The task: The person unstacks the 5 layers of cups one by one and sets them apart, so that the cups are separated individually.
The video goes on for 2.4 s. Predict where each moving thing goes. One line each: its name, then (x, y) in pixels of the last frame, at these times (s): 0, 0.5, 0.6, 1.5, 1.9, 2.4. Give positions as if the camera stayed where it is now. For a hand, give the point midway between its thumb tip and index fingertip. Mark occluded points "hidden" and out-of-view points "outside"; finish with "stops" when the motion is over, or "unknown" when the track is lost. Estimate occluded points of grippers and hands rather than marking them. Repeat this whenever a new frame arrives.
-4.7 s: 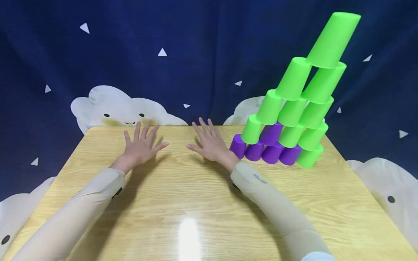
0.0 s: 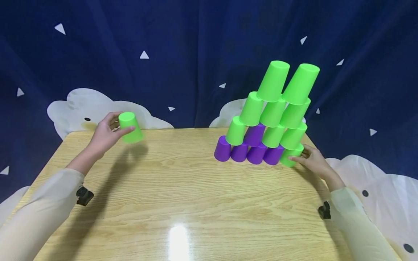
green plastic cup: (131, 128) (103, 147) stops
left hand: (132, 119) (103, 139) (102, 140) (101, 131) (131, 116) (196, 90)

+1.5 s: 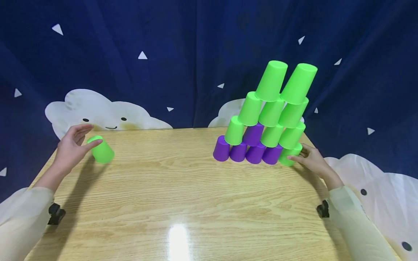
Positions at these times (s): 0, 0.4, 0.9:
left hand: (99, 132) (130, 117) (194, 90)

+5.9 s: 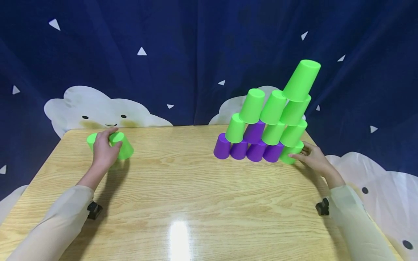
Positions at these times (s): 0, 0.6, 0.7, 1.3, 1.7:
left hand: (120, 135) (126, 123) (132, 120) (189, 97) (239, 78)

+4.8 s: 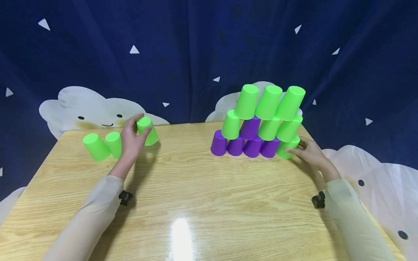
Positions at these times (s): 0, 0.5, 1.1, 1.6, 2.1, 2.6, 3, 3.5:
green plastic cup: (148, 131) (139, 142) (137, 143) stops
left hand: (149, 120) (141, 132) (136, 133) (139, 123) (179, 106) (230, 90) (252, 87) (254, 86)

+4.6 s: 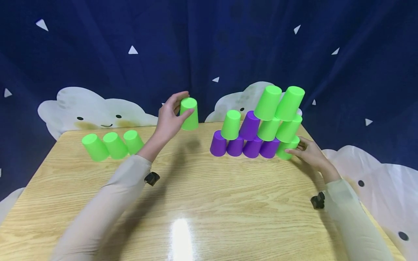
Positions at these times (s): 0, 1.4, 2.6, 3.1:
green plastic cup: (189, 115) (156, 141) stops
left hand: (193, 101) (157, 130) (199, 105) (247, 90)

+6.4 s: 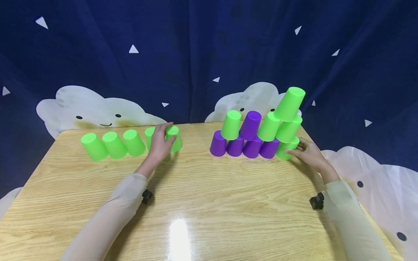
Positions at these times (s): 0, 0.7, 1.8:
left hand: (176, 129) (180, 119) (279, 90)

